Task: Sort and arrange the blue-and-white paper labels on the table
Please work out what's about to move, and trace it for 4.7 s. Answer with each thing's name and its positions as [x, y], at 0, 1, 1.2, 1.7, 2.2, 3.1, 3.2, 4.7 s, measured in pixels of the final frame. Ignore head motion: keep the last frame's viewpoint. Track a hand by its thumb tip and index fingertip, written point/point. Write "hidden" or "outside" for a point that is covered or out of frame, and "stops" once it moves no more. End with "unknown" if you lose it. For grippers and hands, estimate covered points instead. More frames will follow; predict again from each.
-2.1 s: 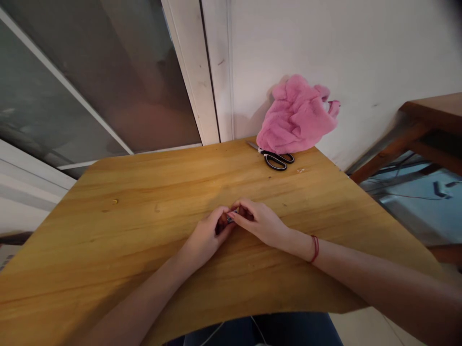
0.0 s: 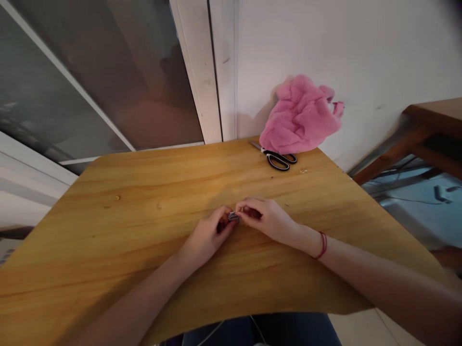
right hand: [238, 214]/[235, 215] [239, 213]/[236, 213] [239, 212]/[237, 214] [245, 206]/[243, 207] [241, 221]/[236, 217] [250, 211]/[242, 215] [250, 212]/[242, 215] [240, 213]/[238, 212]

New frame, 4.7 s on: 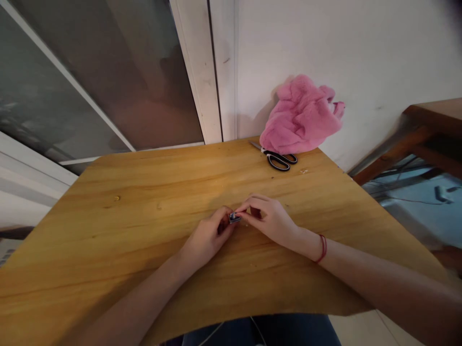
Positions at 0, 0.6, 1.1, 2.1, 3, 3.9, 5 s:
left hand: [233, 224]/[234, 222] [233, 221]/[232, 223] [233, 220]/[231, 223] [231, 220]/[231, 219] [230, 219]/[232, 216] [229, 216]/[232, 208] [231, 215]/[233, 213]
right hand: [241, 213]/[239, 213] [241, 214]/[236, 213] [243, 216]/[238, 216] [240, 223]/[244, 216] [241, 228]/[240, 205] [233, 232]/[233, 205] [237, 216]/[232, 208]

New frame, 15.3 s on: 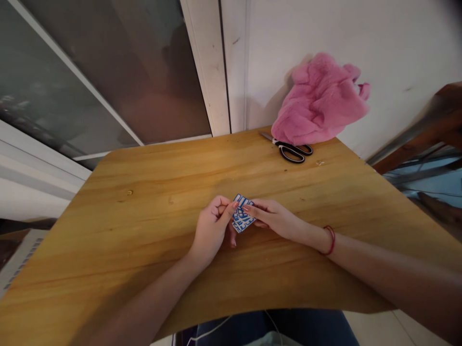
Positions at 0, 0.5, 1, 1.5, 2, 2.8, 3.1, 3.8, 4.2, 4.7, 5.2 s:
bunch of blue-and-white paper labels: [243, 213] [244, 211] [246, 203] [245, 212] [245, 215] [248, 210] [248, 210] [246, 212] [248, 207] [249, 203] [249, 202]
left hand: [238, 202]/[233, 213] [246, 212]/[240, 216] [252, 215]/[243, 215] [243, 208]/[243, 209] [241, 206]/[239, 214] [243, 207]/[245, 216] [242, 205]/[241, 217] [241, 205]/[239, 216] [244, 207]/[242, 216] [255, 216]/[248, 221] [254, 214]/[251, 223]
right hand: [244, 207]/[247, 220] [246, 204]/[251, 219] [246, 201]/[251, 217] [245, 206]/[250, 220] [244, 209]/[253, 223] [248, 203]/[252, 217] [247, 204]/[252, 218] [246, 204]/[252, 219] [249, 202]/[253, 215] [250, 197]/[257, 212] [250, 195]/[255, 210]

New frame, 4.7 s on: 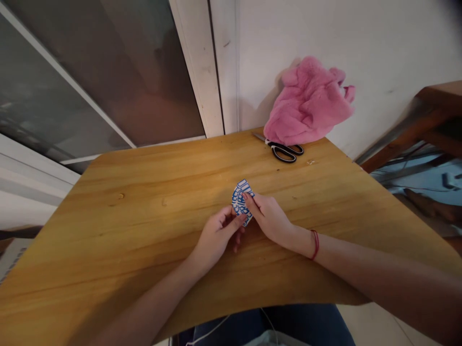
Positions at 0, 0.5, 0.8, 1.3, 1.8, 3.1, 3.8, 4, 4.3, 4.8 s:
left hand: [248, 215]/[242, 220] [248, 213]/[244, 222] [247, 213]/[245, 225] [248, 214]/[247, 224] [252, 221]/[247, 229] [257, 224]/[250, 238] [257, 224]/[252, 235] [258, 228]/[250, 231] [257, 225]/[251, 237] [253, 221]/[247, 219]

